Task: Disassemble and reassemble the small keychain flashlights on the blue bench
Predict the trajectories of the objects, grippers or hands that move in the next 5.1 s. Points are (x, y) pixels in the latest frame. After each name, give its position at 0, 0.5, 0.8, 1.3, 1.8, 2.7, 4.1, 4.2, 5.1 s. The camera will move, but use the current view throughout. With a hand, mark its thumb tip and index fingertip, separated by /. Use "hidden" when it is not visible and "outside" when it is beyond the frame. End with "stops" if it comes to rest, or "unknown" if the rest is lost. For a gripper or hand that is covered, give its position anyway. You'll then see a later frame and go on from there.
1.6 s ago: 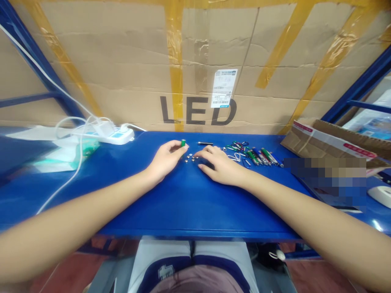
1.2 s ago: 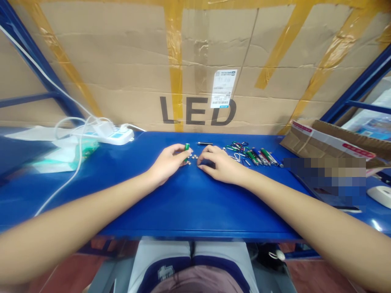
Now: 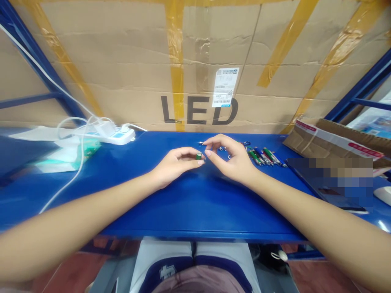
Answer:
green keychain flashlight body: (197, 157) (198, 159) (198, 159) (197, 159) (197, 158) (193, 154) (191, 152) (189, 151) (193, 152)
silver button battery: (203, 154) (201, 156) (200, 156) (199, 157) (199, 158) (194, 153) (192, 151) hidden hidden
left hand: (204, 162)/(203, 157) (205, 164)/(204, 159) (204, 163)/(204, 159) (206, 165)/(204, 159) (204, 164)/(203, 158) (198, 158)/(198, 153) (196, 157)/(196, 153) (196, 154)/(194, 151) (201, 158)/(199, 154)
right hand: (208, 152)/(205, 147) (205, 157)/(204, 159) (205, 158)/(204, 156) (204, 159)/(202, 159) (205, 162)/(204, 153) (201, 168)/(200, 169) (203, 164)/(195, 157) (203, 162)/(197, 158) (205, 157)/(205, 157)

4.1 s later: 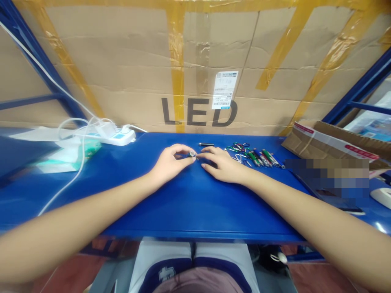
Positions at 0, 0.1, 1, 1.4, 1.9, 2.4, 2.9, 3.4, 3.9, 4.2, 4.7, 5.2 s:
green keychain flashlight body: (191, 153) (189, 152) (193, 153) (198, 161) (188, 148) (185, 147) (185, 148) (185, 147) (185, 148) (186, 148) (193, 157) (195, 159)
silver button battery: hidden hidden (204, 157) (201, 156) (188, 143) hidden hidden hidden hidden hidden hidden hidden
left hand: (196, 158)/(196, 154) (196, 155)/(194, 152) (201, 159)/(198, 155) (205, 167)/(204, 161) (195, 151)/(194, 148) (192, 150)/(190, 146) (192, 151)/(190, 147) (192, 151)/(191, 147) (192, 151)/(191, 148) (192, 152)/(191, 148) (198, 162)/(198, 157) (200, 163)/(201, 159)
right hand: (203, 165)/(195, 158) (203, 163)/(197, 159) (205, 158)/(205, 158) (204, 157)/(203, 158) (204, 163)/(203, 164) (197, 154)/(194, 155) (194, 155)/(193, 155) (196, 154)/(193, 155) (195, 156)/(194, 156) (194, 151)/(195, 152) (194, 153)/(198, 154) (202, 153)/(202, 153)

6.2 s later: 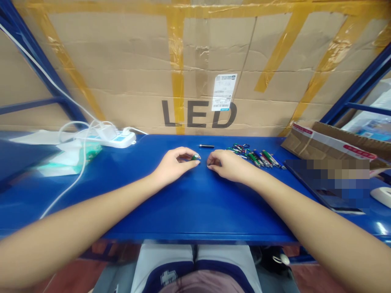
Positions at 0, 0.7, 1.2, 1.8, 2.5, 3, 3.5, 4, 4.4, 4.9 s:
silver flashlight end cap: hidden hidden hidden hidden hidden (222, 151) (215, 153) (202, 157) stops
silver button battery: (208, 166) (206, 164) (198, 155) hidden hidden hidden hidden hidden hidden hidden
right hand: (211, 166)/(208, 167) (208, 163)/(207, 164) (203, 156)/(200, 159) (202, 161)/(199, 155) (204, 159)/(201, 156) (225, 154)/(221, 151) (214, 156)/(214, 154) (203, 160)/(199, 158) (203, 157)/(206, 159) (203, 157)/(208, 165)

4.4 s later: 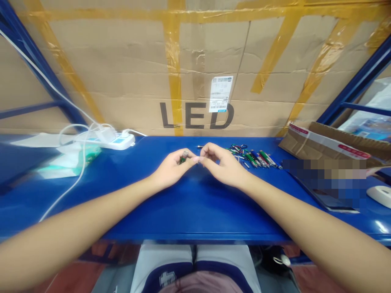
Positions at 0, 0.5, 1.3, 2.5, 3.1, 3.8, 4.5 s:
green keychain flashlight body: (184, 160) (185, 161) (190, 167) (193, 172) (195, 172) (192, 164) hidden
silver flashlight end cap: (199, 159) (200, 159) (199, 159) (200, 165) (200, 168) (196, 161) (194, 157)
silver carabiner clip: hidden (235, 160) (235, 160) (235, 160) (235, 160) (235, 160) (225, 161)
left hand: (200, 158)/(196, 163) (201, 160)/(196, 166) (196, 155)/(197, 168) (204, 164)/(203, 175) (202, 167)/(200, 178) (200, 162)/(198, 171) (195, 155)/(199, 166)
right hand: (200, 158)/(202, 160) (200, 158)/(204, 166) (201, 152)/(208, 163) (201, 162)/(206, 172) (202, 164)/(205, 174) (197, 158)/(202, 167) (232, 166)/(233, 169)

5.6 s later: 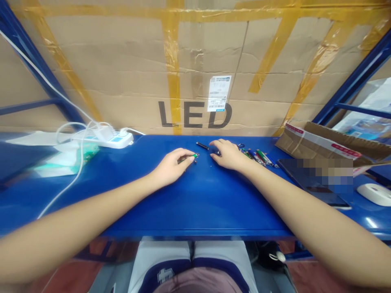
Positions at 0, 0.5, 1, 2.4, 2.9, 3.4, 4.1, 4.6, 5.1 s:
green keychain flashlight body: (192, 156) (193, 146) hidden hidden hidden hidden hidden (190, 151) (190, 151)
black keychain flashlight body: (202, 146) (203, 146) (202, 145) (192, 157) (192, 160) (192, 159) (187, 151) (186, 154) (187, 155)
silver button battery: hidden hidden hidden (195, 153) (194, 156) (193, 159) (188, 149) hidden hidden
left hand: (195, 157)/(197, 157) (198, 152)/(198, 149) (204, 148)/(207, 142) (194, 163)/(193, 159) (195, 165)/(194, 160) (194, 163)/(194, 158) (191, 155)/(188, 151) (191, 154)/(186, 151) (192, 158)/(187, 153)
right hand: (212, 154)/(209, 146) (219, 154)/(218, 153) (215, 154)/(215, 151) (195, 153)/(196, 154) (194, 157)/(194, 157) (196, 154)/(196, 152) (195, 168)/(189, 163) (194, 166)/(188, 159) (200, 169)/(196, 168)

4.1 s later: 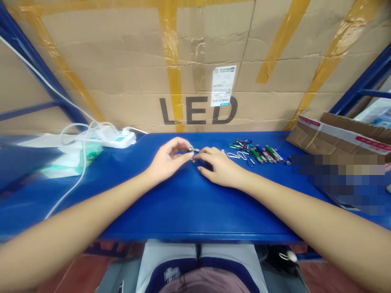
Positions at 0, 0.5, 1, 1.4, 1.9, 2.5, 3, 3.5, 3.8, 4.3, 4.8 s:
black keychain flashlight body: (189, 149) (189, 152) (190, 153) (191, 156) (195, 160) (194, 160) (192, 155) (193, 156) (195, 160) (194, 157) (193, 156)
silver button battery: hidden hidden (202, 167) (204, 168) (204, 166) (195, 154) (193, 154) hidden hidden hidden hidden
silver button battery: hidden hidden (197, 170) (197, 170) (197, 170) (197, 170) (199, 171) (200, 154) (197, 155) hidden hidden
left hand: (195, 154)/(191, 149) (194, 152)/(189, 149) (196, 156)/(191, 151) (197, 158)/(192, 153) (200, 163)/(196, 157) (199, 160)/(196, 156) (197, 161)/(193, 155) (199, 162)/(194, 156) (200, 166)/(196, 160) (199, 163)/(196, 156) (199, 162)/(201, 155)
right hand: (199, 167)/(192, 162) (198, 165)/(192, 158) (204, 168)/(201, 167) (206, 168)/(204, 168) (207, 166)/(205, 167) (200, 156)/(197, 158) (201, 172)/(199, 171) (202, 154)/(201, 154) (200, 156)/(199, 159) (218, 157)/(216, 152) (225, 152)/(224, 150)

